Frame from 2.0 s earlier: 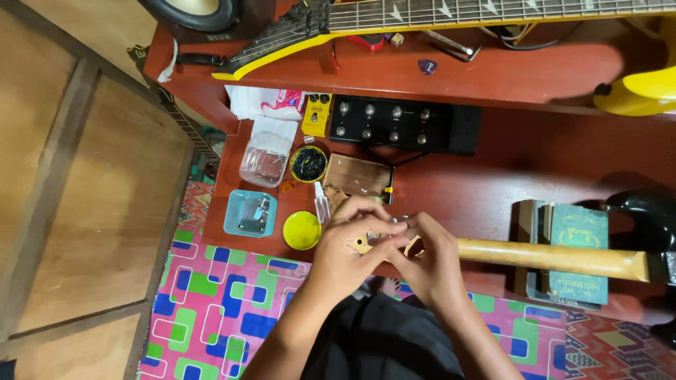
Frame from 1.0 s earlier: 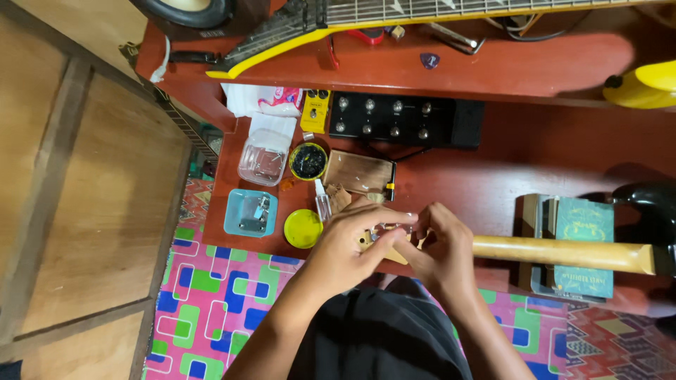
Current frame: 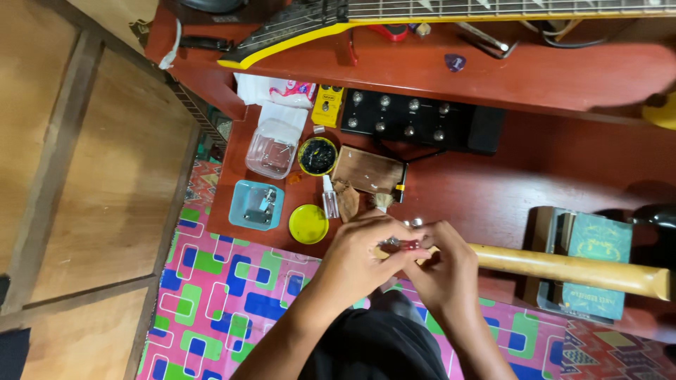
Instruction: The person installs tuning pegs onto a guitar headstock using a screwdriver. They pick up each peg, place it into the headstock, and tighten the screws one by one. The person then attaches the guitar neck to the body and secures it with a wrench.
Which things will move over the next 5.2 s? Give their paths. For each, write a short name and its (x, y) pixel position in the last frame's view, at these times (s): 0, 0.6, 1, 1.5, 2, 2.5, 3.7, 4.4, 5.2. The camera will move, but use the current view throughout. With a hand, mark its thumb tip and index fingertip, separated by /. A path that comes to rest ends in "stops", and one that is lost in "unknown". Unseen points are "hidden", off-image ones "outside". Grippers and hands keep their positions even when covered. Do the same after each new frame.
red-handled screwdriver: (410, 245) (383, 252) (176, 184) (192, 201) (249, 217) (347, 221) (216, 228) (229, 222) (226, 220)
chrome tuning peg: hidden hidden hidden (252, 206) (282, 246) (377, 227) (370, 235) stops
left hand: (427, 252)/(413, 241) (386, 259)/(398, 244) (177, 182)/(198, 179) (194, 199)/(213, 199) (270, 229)/(274, 231) (373, 230)/(374, 234) (222, 224)/(229, 218) (236, 213)/(242, 212) (239, 214)/(244, 209)
right hand: (405, 250)/(415, 251) (423, 265)/(413, 264) (283, 209)/(281, 217) (251, 206)/(253, 206) (296, 244)/(296, 234) (370, 248)/(367, 246) (302, 272)/(298, 265) (274, 216)/(272, 223) (247, 206)/(246, 203)

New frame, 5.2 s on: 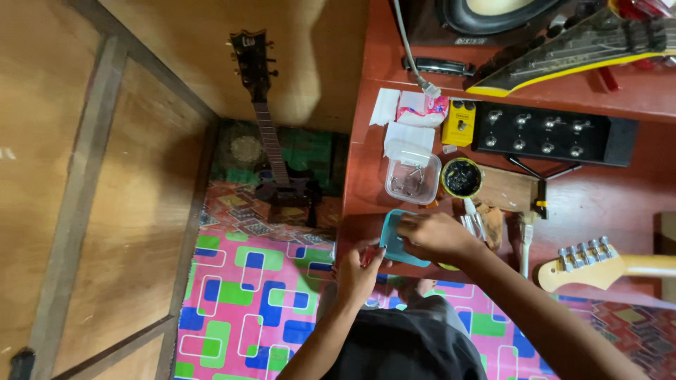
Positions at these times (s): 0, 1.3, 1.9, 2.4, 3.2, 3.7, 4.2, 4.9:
red-handled screwdriver: (368, 256) (673, 335) (581, 277) (567, 278) (575, 279) outside outside outside
small blue plastic container: (402, 236) (425, 242) stops
left hand: (390, 249)/(381, 242) outside (587, 281)/(605, 256) (586, 277)/(588, 266) (599, 277)/(593, 257) outside (587, 279)/(593, 278) (586, 277)/(585, 270)
right hand: (407, 241)/(408, 238) (611, 321)/(607, 318) (596, 284)/(592, 282) (576, 288)/(578, 279) (583, 287)/(584, 280) (630, 343)/(625, 337) outside outside/(668, 294)

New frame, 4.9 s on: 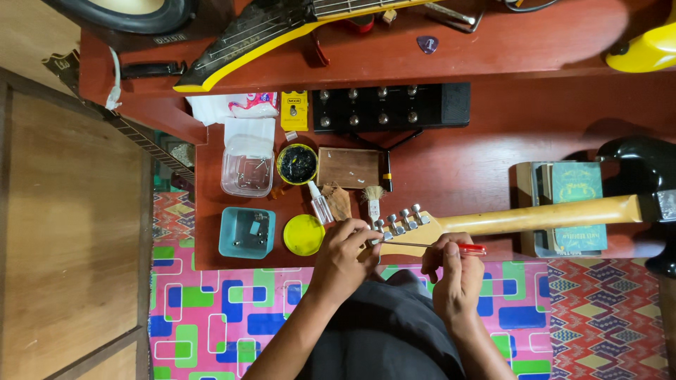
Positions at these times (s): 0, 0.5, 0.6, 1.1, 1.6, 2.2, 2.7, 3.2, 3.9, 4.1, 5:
red-handled screwdriver: (461, 249) (459, 250) (458, 249) (447, 239) (424, 252) (401, 241) (407, 243) (407, 245) (394, 227) (396, 231) (402, 242)
left hand: (378, 243)/(378, 237) (379, 245)/(379, 233) (380, 244)/(379, 232) (379, 246)/(380, 237) (430, 264)/(425, 245) (411, 251)/(411, 219) (406, 245)/(419, 226) (420, 256)/(429, 238) (402, 235)/(409, 221) (414, 244)/(409, 231) (416, 259)/(422, 240)
right hand: (453, 244)/(438, 250) (451, 243)/(435, 250) (451, 243)/(434, 249) (429, 231)/(427, 241) (416, 249)/(413, 252) (403, 251)/(396, 230) (400, 245)/(405, 243) (404, 248)/(411, 242) (396, 232)/(397, 221) (391, 232)/(405, 230) (398, 247)/(402, 247)

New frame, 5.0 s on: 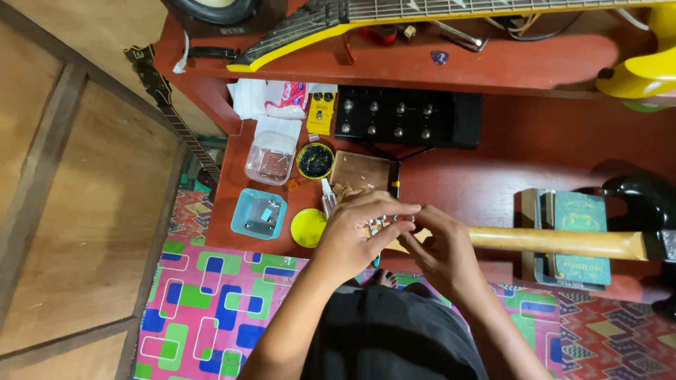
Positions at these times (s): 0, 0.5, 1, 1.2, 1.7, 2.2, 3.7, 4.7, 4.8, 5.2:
red-handled screwdriver: (401, 218) (411, 223) (246, 169) (210, 194) (194, 194) (235, 198) (346, 225) (230, 231) (208, 222) (225, 231)
chrome tuning peg: hidden hidden hidden hidden (250, 204) (271, 226) (367, 227) (361, 230) stops
left hand: (412, 228)/(418, 211) (415, 228)/(421, 210) (245, 173)/(261, 167) (207, 194)/(221, 195) (198, 195)/(211, 191) (257, 205)/(259, 208) (359, 224)/(352, 237) (240, 228)/(253, 220) (217, 224)/(220, 210) (237, 226)/(242, 217)
right hand: (398, 229)/(401, 229) (407, 233)/(419, 235) (302, 238)/(301, 222) (280, 210)/(282, 214) (253, 198)/(256, 195) (282, 233)/(281, 227) (370, 244)/(369, 230) (290, 244)/(282, 233) (277, 238)/(270, 231) (286, 229)/(284, 232)

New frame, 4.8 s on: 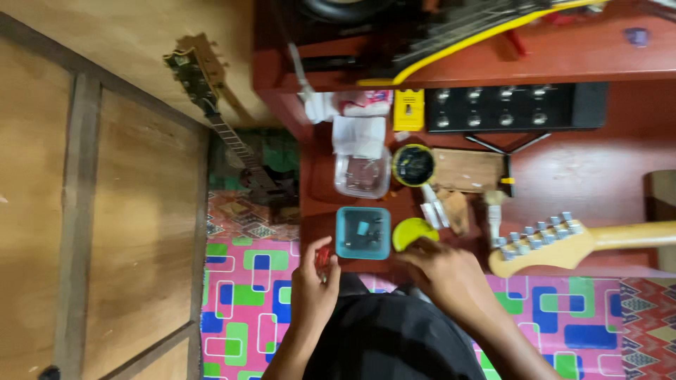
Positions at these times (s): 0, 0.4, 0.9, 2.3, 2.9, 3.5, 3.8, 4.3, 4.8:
red-handled screwdriver: (322, 256) (327, 257) (332, 252) (342, 253) (380, 276) (503, 268) stops
small blue plastic container: (362, 232) (362, 232) (369, 229) (368, 228) (373, 222) stops
left hand: (334, 259)/(330, 240) (344, 253)/(339, 238) (346, 254)/(345, 240) (347, 250)/(342, 237) (392, 265)/(396, 258) (515, 263)/(523, 249) (516, 264)/(525, 249) (516, 268)/(527, 250) (516, 267)/(519, 246)
right hand: (408, 268)/(394, 259) (391, 246)/(391, 251) (382, 238)/(379, 243) (370, 237)/(370, 238) (570, 274)/(570, 271) (528, 263)/(530, 257) (528, 262)/(530, 258) (528, 263)/(529, 259) (520, 261)/(517, 262)

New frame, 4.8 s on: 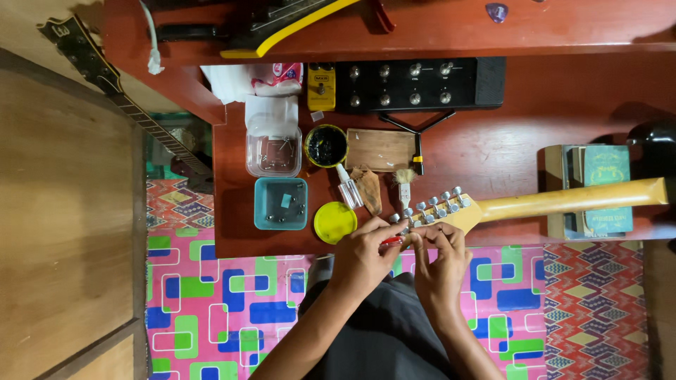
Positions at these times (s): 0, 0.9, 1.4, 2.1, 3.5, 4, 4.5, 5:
red-handled screwdriver: (390, 242) (391, 239) (386, 247) (522, 252) (489, 224) (471, 232) (470, 228) (465, 233)
left hand: (403, 241)/(406, 220) (398, 238)/(406, 220) (397, 242)/(397, 214) (411, 240)/(413, 233) (409, 238)/(409, 233) (412, 239)/(415, 229) (484, 244)/(493, 224) (485, 240)/(497, 226)
right hand: (412, 235)/(411, 236) (412, 237)/(412, 231) (425, 243)/(426, 232) (512, 247)/(493, 247) (482, 221)/(470, 222) (446, 228)/(458, 226) (460, 239)/(453, 233) (459, 232)/(460, 236)

